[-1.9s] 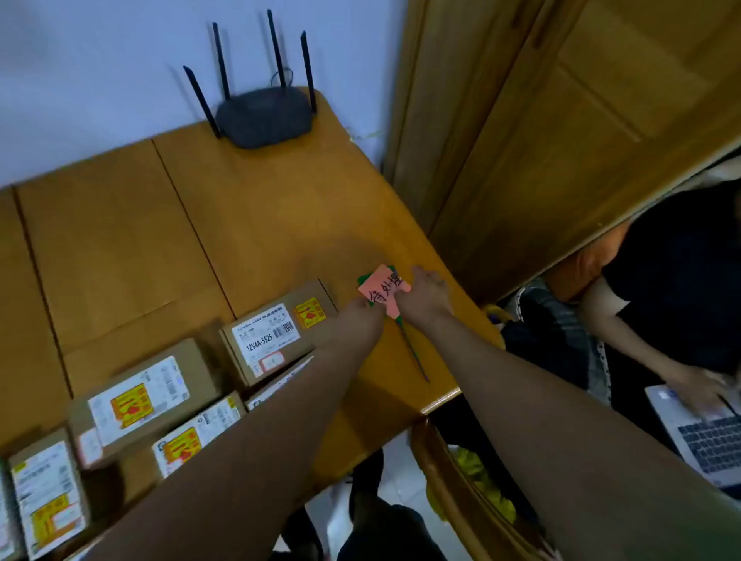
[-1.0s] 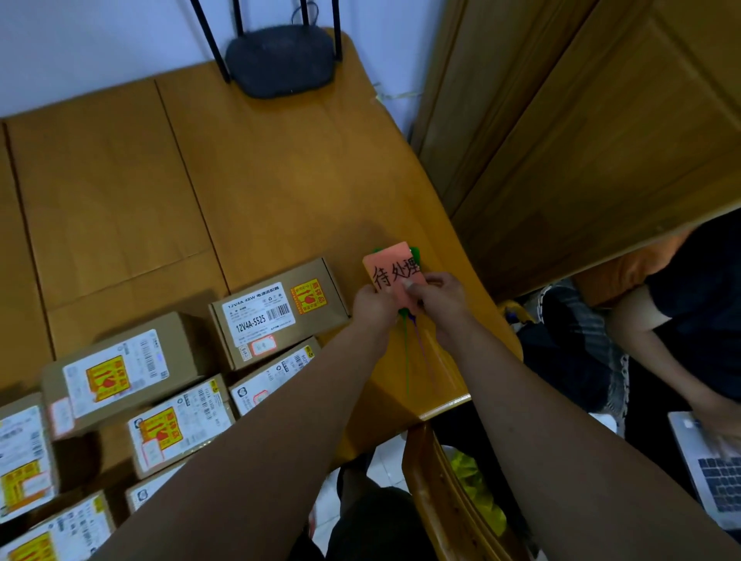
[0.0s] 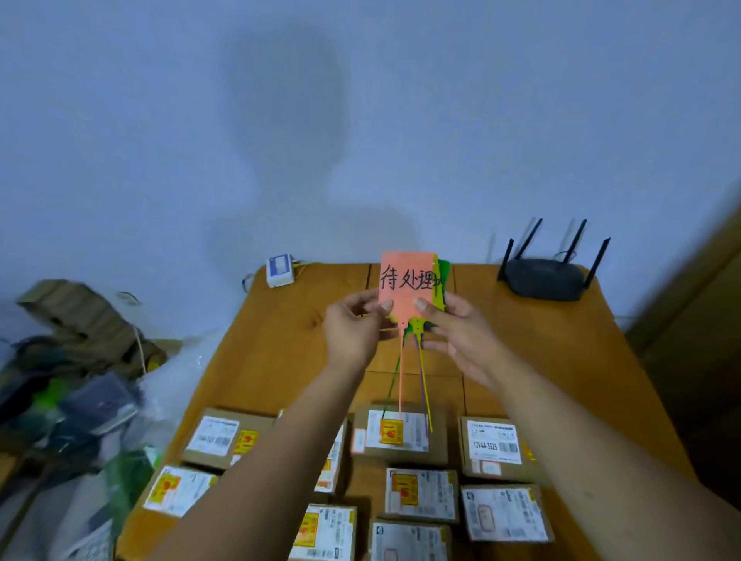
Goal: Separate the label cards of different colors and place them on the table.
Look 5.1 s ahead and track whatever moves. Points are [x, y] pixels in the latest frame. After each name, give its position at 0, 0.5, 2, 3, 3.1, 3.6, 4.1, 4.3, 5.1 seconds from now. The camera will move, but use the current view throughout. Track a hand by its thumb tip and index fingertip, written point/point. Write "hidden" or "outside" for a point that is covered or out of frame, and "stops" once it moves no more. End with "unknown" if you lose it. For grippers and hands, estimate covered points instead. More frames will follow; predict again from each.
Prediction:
pink label card: [406, 283] [277, 296] [259, 309] stops
yellow label card: [433, 289] [296, 300] [312, 325] [390, 323] [385, 325] [364, 314] stops
green label card: [443, 275] [305, 294] [322, 321] [410, 314] [413, 316] [435, 319] [423, 324] [419, 323] [462, 320]
purple label card: hidden [306, 293] hidden [415, 321] [420, 325] [441, 331] [430, 335] [428, 333] [513, 332]
left hand: [382, 304]/[380, 298] [258, 313]/[253, 306] [262, 323]/[266, 315] [372, 333]/[373, 322] [366, 334]/[368, 323] [352, 315]/[347, 314] [363, 334]/[362, 322] [364, 332]/[361, 319] [453, 331]/[450, 331]
right hand: [413, 305]/[409, 296] [282, 311]/[283, 308] [305, 328]/[307, 327] [406, 323]/[404, 320] [411, 323]/[410, 319] [439, 326]/[438, 321] [428, 329]/[426, 324] [426, 328]/[424, 323] [513, 337]/[511, 331]

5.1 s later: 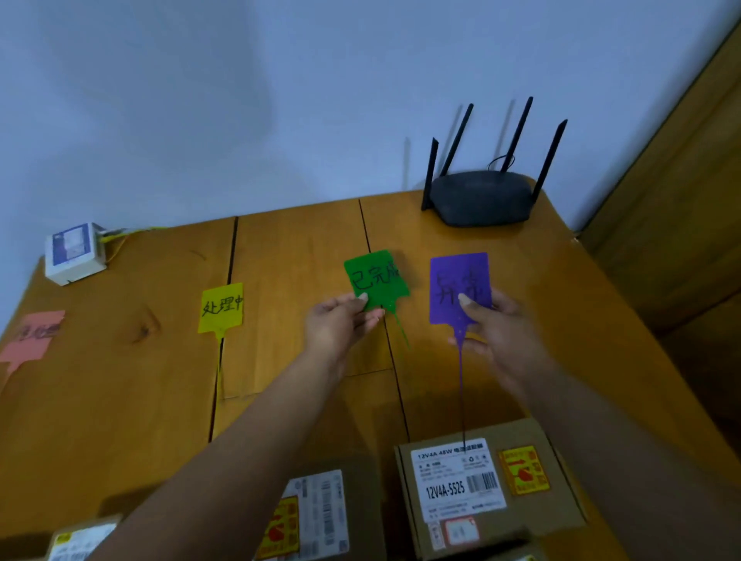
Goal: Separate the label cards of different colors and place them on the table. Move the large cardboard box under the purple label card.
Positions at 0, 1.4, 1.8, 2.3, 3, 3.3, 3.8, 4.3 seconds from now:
purple label card: [460, 288] [521, 276] [513, 275] stops
large cardboard box with 12V4A label: [486, 484] [486, 484] [486, 484] [486, 484] [486, 484] [475, 465] [486, 450] [442, 313]
left hand: [364, 302]/[360, 302] [507, 289]/[504, 283] [507, 284]/[501, 277] [503, 315]/[498, 307] outside/[434, 538] [461, 546]/[433, 520] [458, 527]/[446, 508] [280, 469]/[241, 362]
right hand: [459, 295]/[456, 286] [540, 289]/[551, 277] [531, 291]/[529, 283] [537, 311]/[533, 305] [499, 549]/[487, 522] [550, 523]/[556, 476] [565, 496]/[576, 465] [697, 401]/outside

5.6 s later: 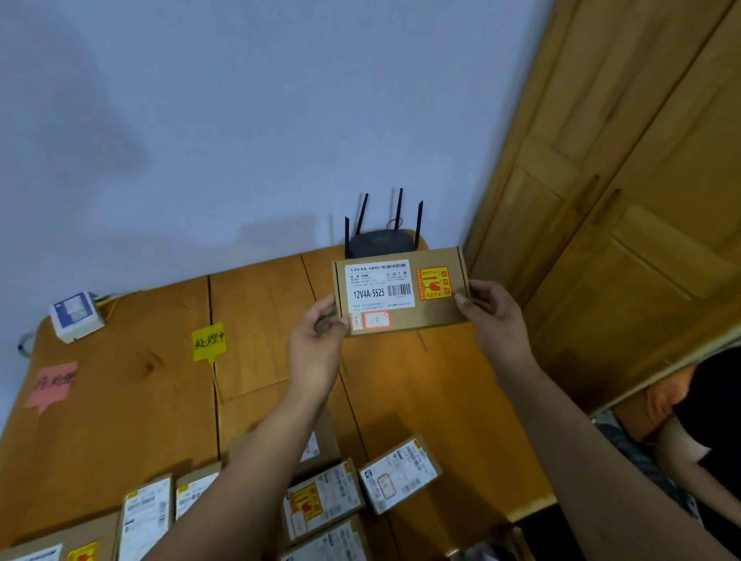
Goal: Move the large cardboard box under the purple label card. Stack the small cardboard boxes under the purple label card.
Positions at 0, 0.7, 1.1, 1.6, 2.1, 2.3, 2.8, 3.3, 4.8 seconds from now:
large cardboard box with 12V4A label: [401, 289] [454, 310] stops
small box with white label: [398, 474] [398, 474] [398, 474] [398, 474] [398, 474] [395, 472] [404, 470] [385, 414] [465, 371]
left hand: [342, 323]/[336, 299] [432, 324]/[437, 318] [431, 325]/[435, 320] [388, 362]/[388, 353] [370, 464]/[367, 449] [380, 493]/[370, 480] [404, 499]/[389, 492] [380, 461]/[367, 444] [434, 380]/[436, 380]
right hand: [462, 296]/[467, 282] [487, 296]/[488, 298] [480, 304]/[486, 304] [439, 352]/[440, 344] [412, 445]/[416, 427] [419, 467]/[428, 439] [424, 467]/[429, 448] [387, 393]/[377, 362] [502, 353]/[504, 364]

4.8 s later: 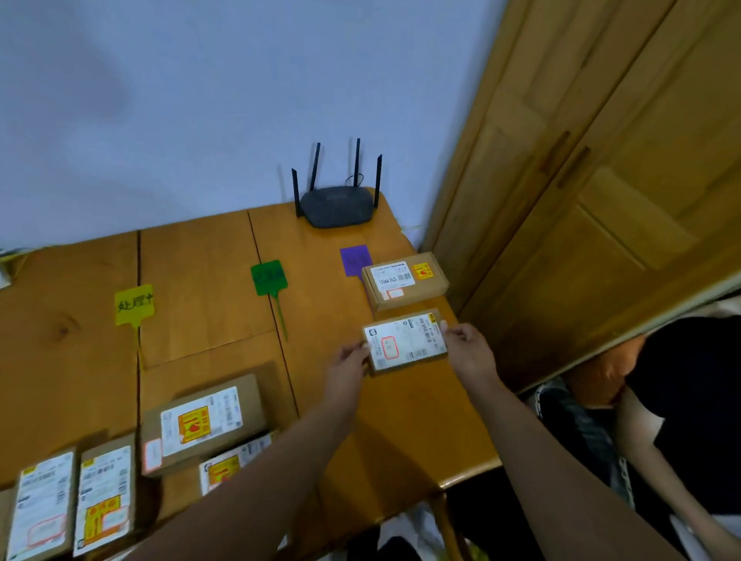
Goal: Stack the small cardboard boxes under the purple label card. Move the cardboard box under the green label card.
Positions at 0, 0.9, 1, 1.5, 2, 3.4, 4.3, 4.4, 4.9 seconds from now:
small box with white label: [405, 340] [410, 313] stops
large cardboard box with yellow sticker on label: [201, 423] [201, 423] [201, 423] [201, 423] [203, 419] [22, 274] [306, 276] [314, 279] [319, 288]
left hand: [367, 350]/[370, 350] [374, 325]/[370, 322] [354, 329]/[352, 324] [175, 423]/[180, 410] [151, 448]/[142, 431] outside [263, 291]/[262, 286] [273, 292]/[272, 289] [285, 303]/[282, 300]
right hand: [443, 322]/[444, 334] [442, 300]/[447, 302] [431, 304]/[437, 301] [238, 393]/[243, 383] [228, 418]/[247, 395] [31, 204]/[19, 165] [340, 258]/[345, 263] [344, 260]/[349, 266] [341, 279]/[351, 275]

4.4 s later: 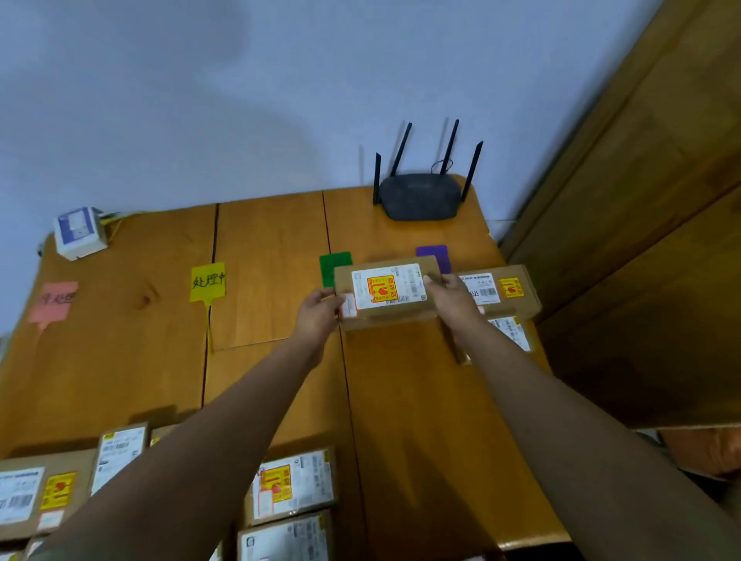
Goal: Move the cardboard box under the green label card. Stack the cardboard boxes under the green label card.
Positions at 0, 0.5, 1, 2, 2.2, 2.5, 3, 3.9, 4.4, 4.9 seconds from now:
small box with yellow sticker: [292, 485] [292, 485] [292, 485] [264, 444] [215, 428] [161, 411] [176, 428] [370, 369] [386, 344] [383, 344]
left hand: [342, 301]/[342, 295] [353, 309]/[349, 302] [286, 364]/[292, 346] [217, 491]/[202, 458] [173, 517]/[183, 480] [113, 537]/[131, 493] [88, 503]/[103, 456] [331, 394]/[328, 379] [371, 369]/[375, 355] [284, 420]/[281, 398]
right hand: [426, 275]/[429, 280] [417, 291]/[428, 284] [361, 335]/[377, 310] [272, 438]/[281, 405] [190, 402]/[184, 369] [118, 375]/[104, 342] [198, 405]/[199, 371] [409, 366]/[412, 364] [414, 342]/[414, 340] [391, 383]/[405, 369]

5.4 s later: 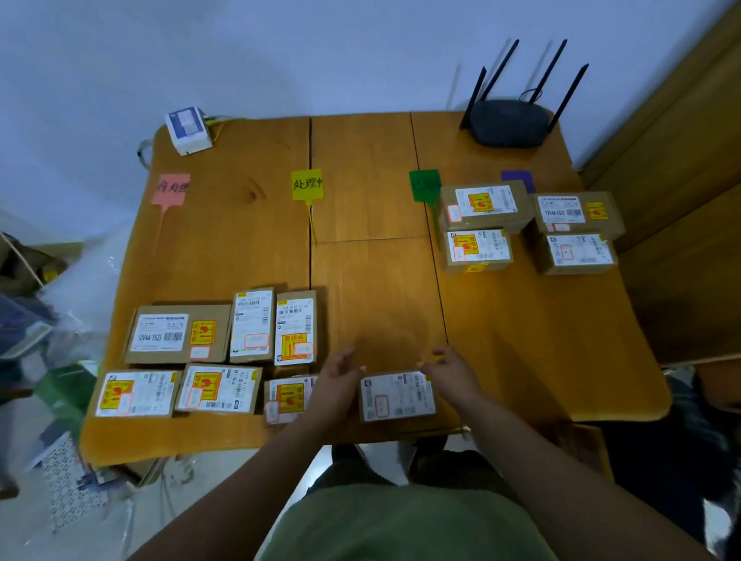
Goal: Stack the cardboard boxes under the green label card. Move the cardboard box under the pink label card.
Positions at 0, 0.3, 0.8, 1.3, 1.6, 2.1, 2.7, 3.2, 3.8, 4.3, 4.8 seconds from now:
small box with white label: [397, 396] [397, 393] [405, 290] [389, 226] [409, 237] [442, 248] [495, 292] [483, 286] [490, 284] stops
left hand: [363, 366]/[355, 346] [374, 381]/[361, 361] [386, 342]/[381, 329] [370, 293]/[361, 277] [385, 290]/[384, 286] [412, 261]/[404, 249] [473, 294]/[479, 291] [465, 295]/[455, 286] [375, 260]/[373, 245] [262, 325]/[264, 318] [288, 331]/[285, 319]
right hand: [420, 362]/[432, 350] [420, 397]/[428, 385] [410, 249]/[405, 225] [398, 171]/[387, 143] [427, 188]/[423, 168] [484, 233]/[491, 220] [529, 281]/[519, 287] [520, 272]/[514, 274] [407, 242]/[403, 235] [309, 313]/[318, 301] [306, 336]/[317, 323]

